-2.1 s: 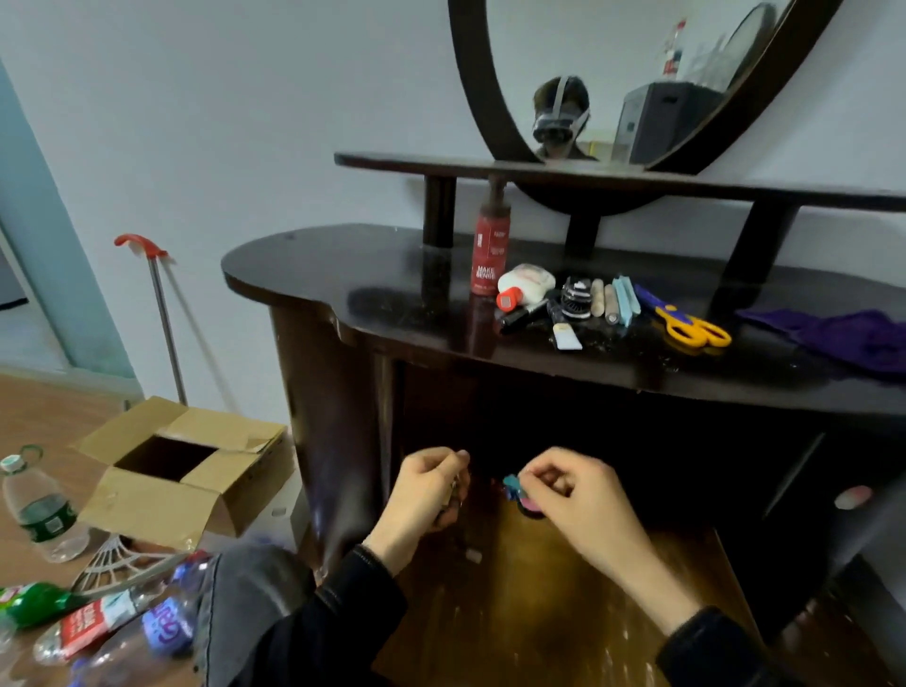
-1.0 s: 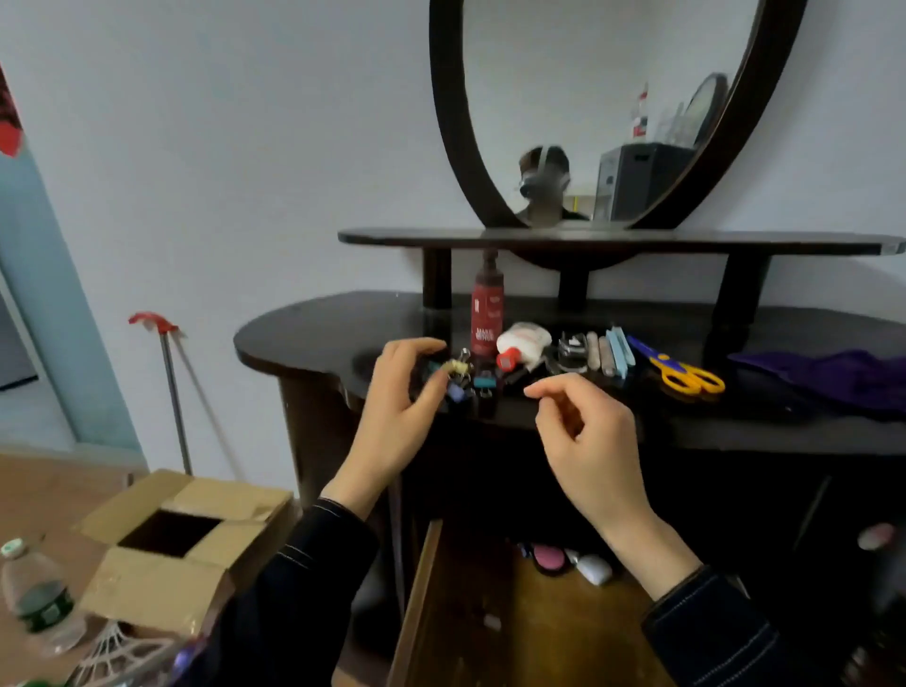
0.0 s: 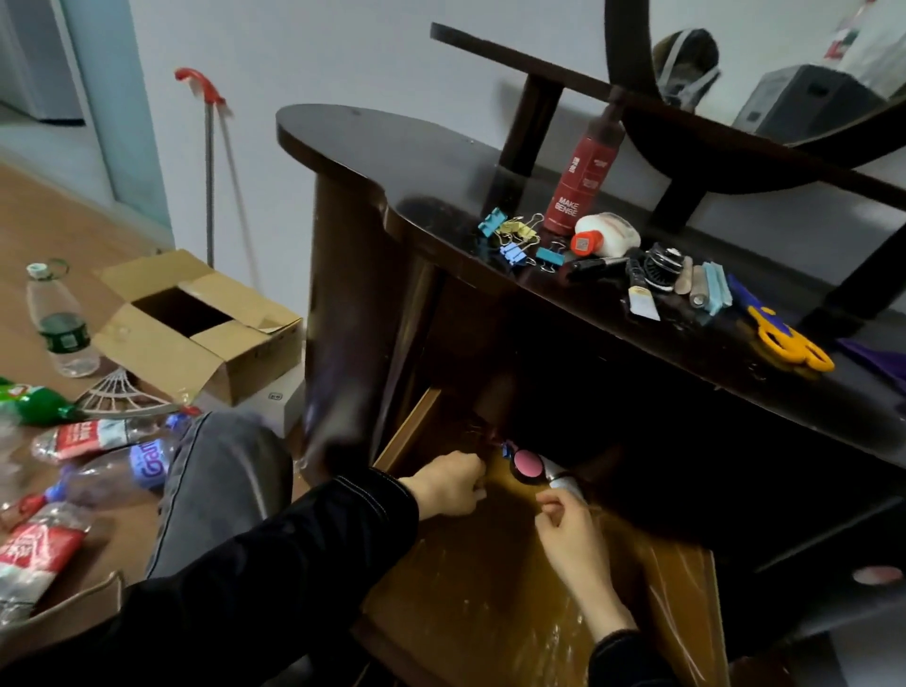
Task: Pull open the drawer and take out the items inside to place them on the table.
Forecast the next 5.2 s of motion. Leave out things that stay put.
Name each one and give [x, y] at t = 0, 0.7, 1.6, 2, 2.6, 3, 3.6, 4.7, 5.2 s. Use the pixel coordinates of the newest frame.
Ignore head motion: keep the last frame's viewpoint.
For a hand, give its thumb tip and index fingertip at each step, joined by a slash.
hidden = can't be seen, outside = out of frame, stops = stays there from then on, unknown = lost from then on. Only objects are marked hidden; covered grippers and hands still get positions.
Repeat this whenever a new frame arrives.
small clear bottle with white cap: hidden [481, 481] [766, 359] [752, 317] [742, 321] stops
round black jar with pink lid: [528, 466] [512, 471] [847, 363] [781, 354] stops
bunch of small pink and blue binder clips: [507, 450] [507, 450] [507, 450] [507, 450] [507, 450] [504, 458] [534, 537] [453, 519] [457, 517]
left hand: [479, 490]/[476, 489] [479, 476]/[478, 473] [765, 380]/[786, 346] [747, 336]/[765, 289] [457, 482]/[479, 486] [435, 473]/[463, 478] [460, 509]/[469, 509] [462, 506]/[478, 518] [469, 504]/[477, 519]
right hand: [540, 513]/[535, 496] [524, 497]/[521, 459] [806, 379]/[873, 367] [814, 365]/[830, 339] [518, 489]/[522, 453] [500, 464]/[494, 454] [541, 533]/[539, 524] [524, 507]/[522, 508] [510, 579]/[518, 577]

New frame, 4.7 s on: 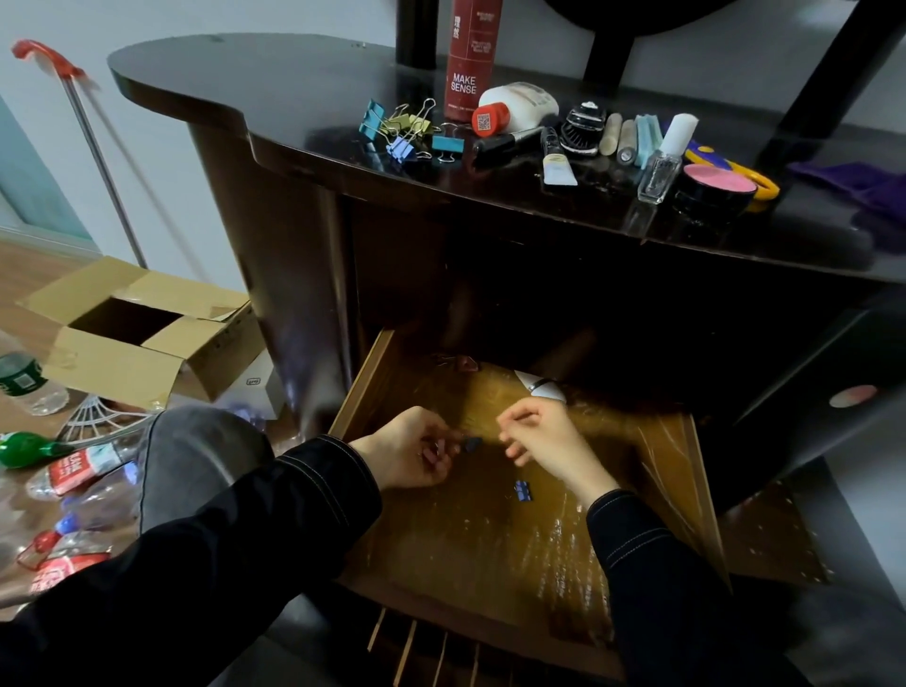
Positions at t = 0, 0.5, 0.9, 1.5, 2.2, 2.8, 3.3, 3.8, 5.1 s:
bunch of small pink and blue binder clips: [436, 450] [441, 448] [444, 459] [423, 445] [439, 427] [449, 419] [398, 148] [397, 90] [360, 112]
white oval bottle with silver band: [542, 388] [542, 388] [542, 388] [542, 388] [531, 382] [555, 442] [603, 316] [588, 124] [556, 91]
left hand: [441, 437]/[459, 443] [448, 433]/[460, 444] [454, 431]/[469, 449] [436, 425]/[452, 435] [447, 415]/[452, 422] [466, 398]/[470, 415] [427, 129]/[441, 142] [412, 70]/[423, 71] [357, 163]/[369, 162]
right hand: [502, 422]/[500, 423] [506, 490]/[513, 487] [456, 448]/[452, 433] [477, 447]/[466, 442] [522, 386]/[536, 399] [566, 427]/[560, 437] [630, 277]/[608, 291] [621, 86]/[606, 99] [647, 208]/[610, 205]

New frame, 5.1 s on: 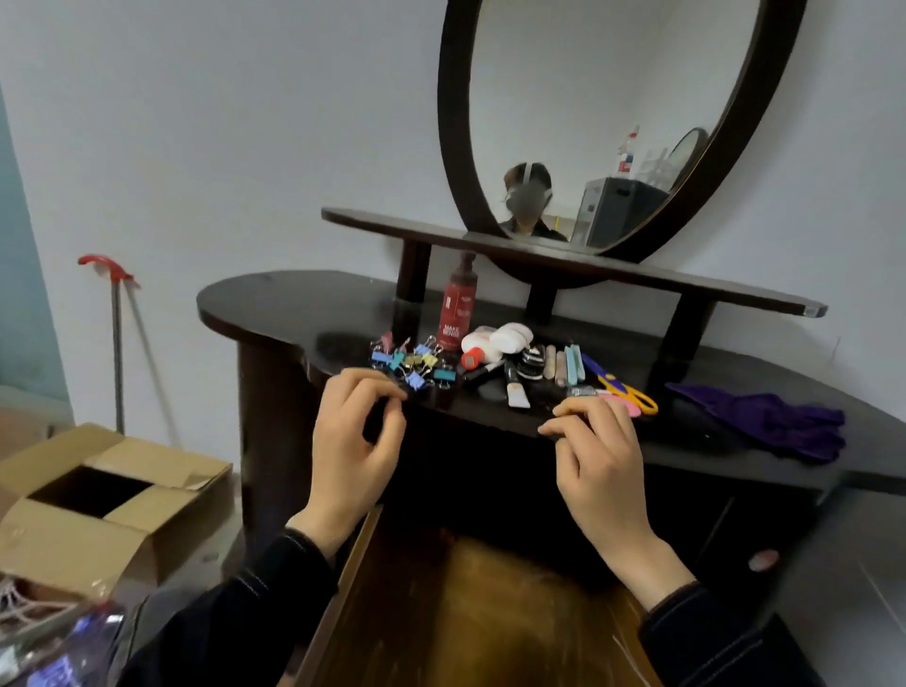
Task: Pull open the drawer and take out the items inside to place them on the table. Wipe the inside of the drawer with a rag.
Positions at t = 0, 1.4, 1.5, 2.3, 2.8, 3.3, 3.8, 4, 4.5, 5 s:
large pink binder clip: [446, 537] [451, 541] [462, 575] [635, 486] [676, 396] [662, 398] stops
purple rag: [767, 421] [767, 421] [767, 421] [767, 421] [767, 421] [767, 421] [733, 409] [734, 410] [841, 379] [687, 512]
left hand: [395, 399]/[404, 399] [414, 607]/[417, 612] [414, 609]/[420, 612] [538, 464]/[544, 434] [543, 467]/[544, 427] [541, 463]/[545, 427] [541, 462]/[541, 428] [543, 461]/[542, 427] [559, 458]/[565, 440] [693, 515]/[713, 514]
right hand: [575, 428]/[553, 423] [455, 548]/[452, 529] [466, 585]/[459, 559] [636, 494]/[632, 479] [689, 385]/[680, 390] [680, 387]/[676, 395] [739, 419]/[768, 404] [769, 415]/[786, 411] [900, 343]/[900, 320] [727, 502]/[717, 458]

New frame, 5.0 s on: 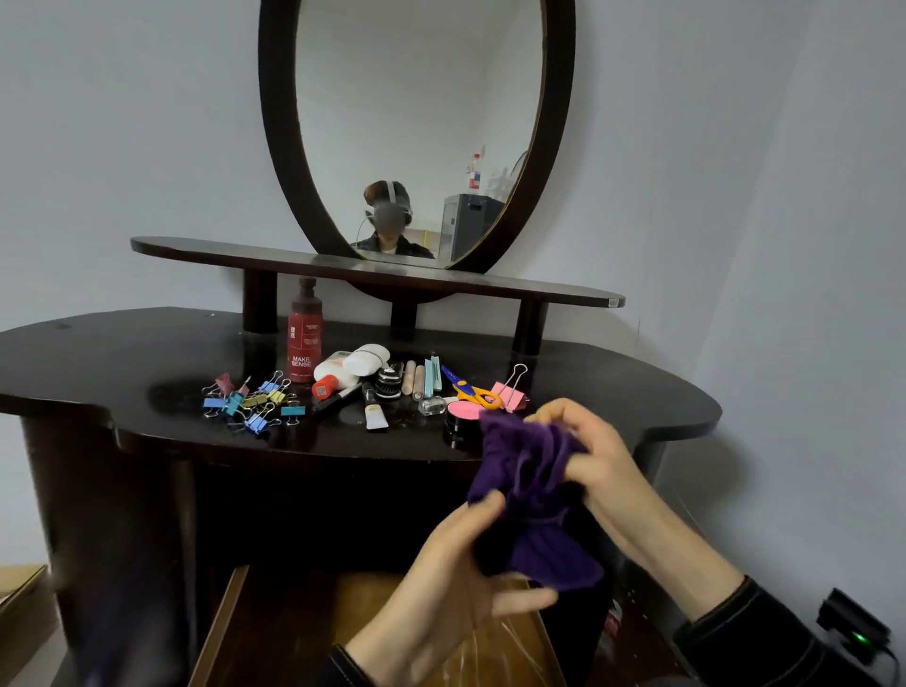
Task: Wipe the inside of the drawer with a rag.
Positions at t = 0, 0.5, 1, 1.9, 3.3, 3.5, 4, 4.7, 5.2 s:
purple rag: [531, 496] [463, 596] [392, 655] [377, 631] hidden hidden hidden hidden hidden
left hand: [520, 501]/[540, 495] [467, 590]/[474, 566] [353, 671]/[383, 616] [218, 659]/[209, 658] [237, 594]/[232, 621] [234, 593]/[230, 627] [226, 591]/[231, 617] stops
right hand: [547, 482]/[534, 445] [459, 571]/[457, 544] [370, 656]/[378, 632] [364, 639]/[362, 609] [287, 619]/[288, 604] [295, 579]/[296, 571] [280, 606]/[276, 595] [289, 599]/[292, 607] [328, 626]/[312, 626]

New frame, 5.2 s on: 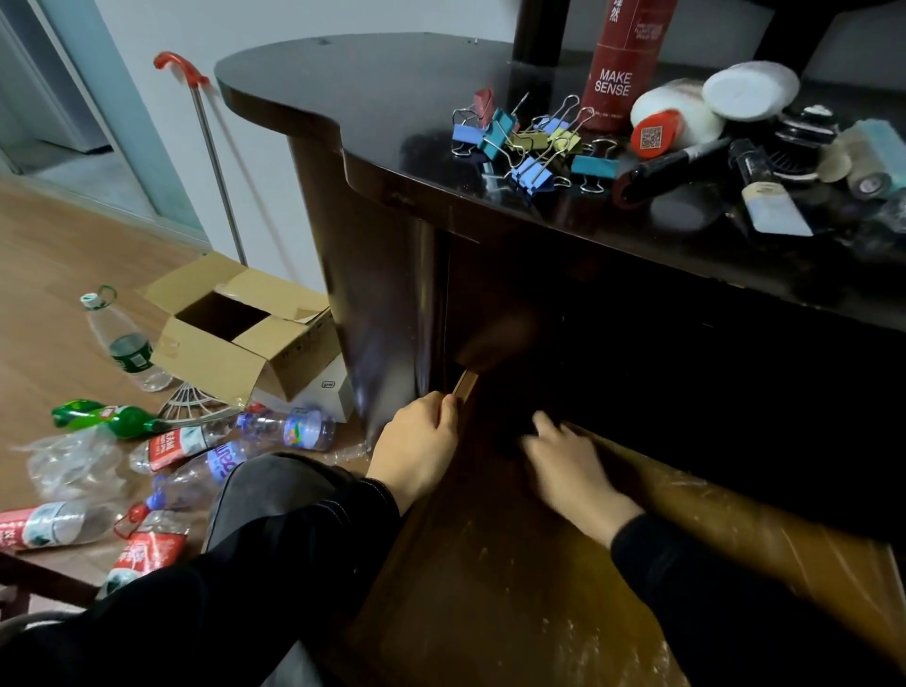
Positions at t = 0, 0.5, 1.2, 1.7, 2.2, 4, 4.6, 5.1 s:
purple rag: hidden hidden hidden hidden hidden [428, 545] [442, 519] [426, 611]
right hand: [545, 459]/[528, 449] [557, 434]/[551, 428] [520, 504]/[491, 470] [524, 479]/[504, 457] [526, 419]/[524, 402] [448, 553]/[432, 546] [458, 521]/[442, 506] [451, 616]/[421, 612]

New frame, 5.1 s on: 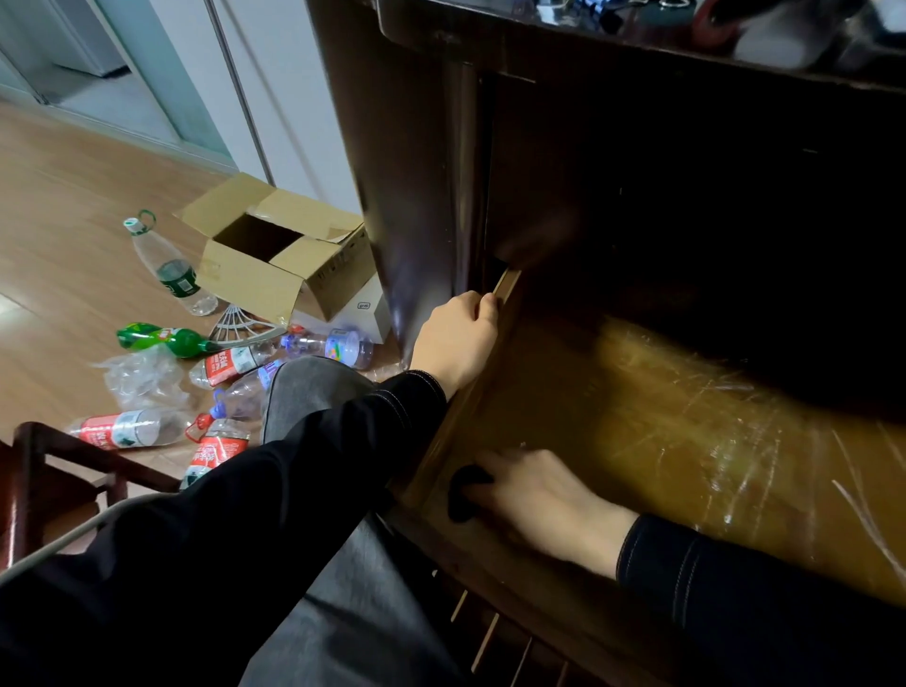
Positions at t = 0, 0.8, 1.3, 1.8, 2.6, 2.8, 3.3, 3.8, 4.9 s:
purple rag: [469, 492] [463, 509] [464, 506] [517, 459] [548, 453] [532, 522] [569, 406] [603, 355] [619, 347]
left hand: [488, 291]/[484, 324] [487, 288]/[484, 324] [488, 288]/[485, 322] [488, 288]/[485, 322] [487, 289]/[484, 322] [488, 290]/[485, 322] [516, 299]/[487, 322] [514, 306]/[490, 310] [512, 310]/[488, 305]
right hand: [492, 496]/[465, 493] [481, 507]/[456, 507] [481, 497]/[450, 492] [547, 473]/[512, 458] [563, 478]/[547, 465] [568, 542]/[553, 541] [576, 411]/[566, 393] [597, 356]/[593, 337] [618, 349]/[627, 340]

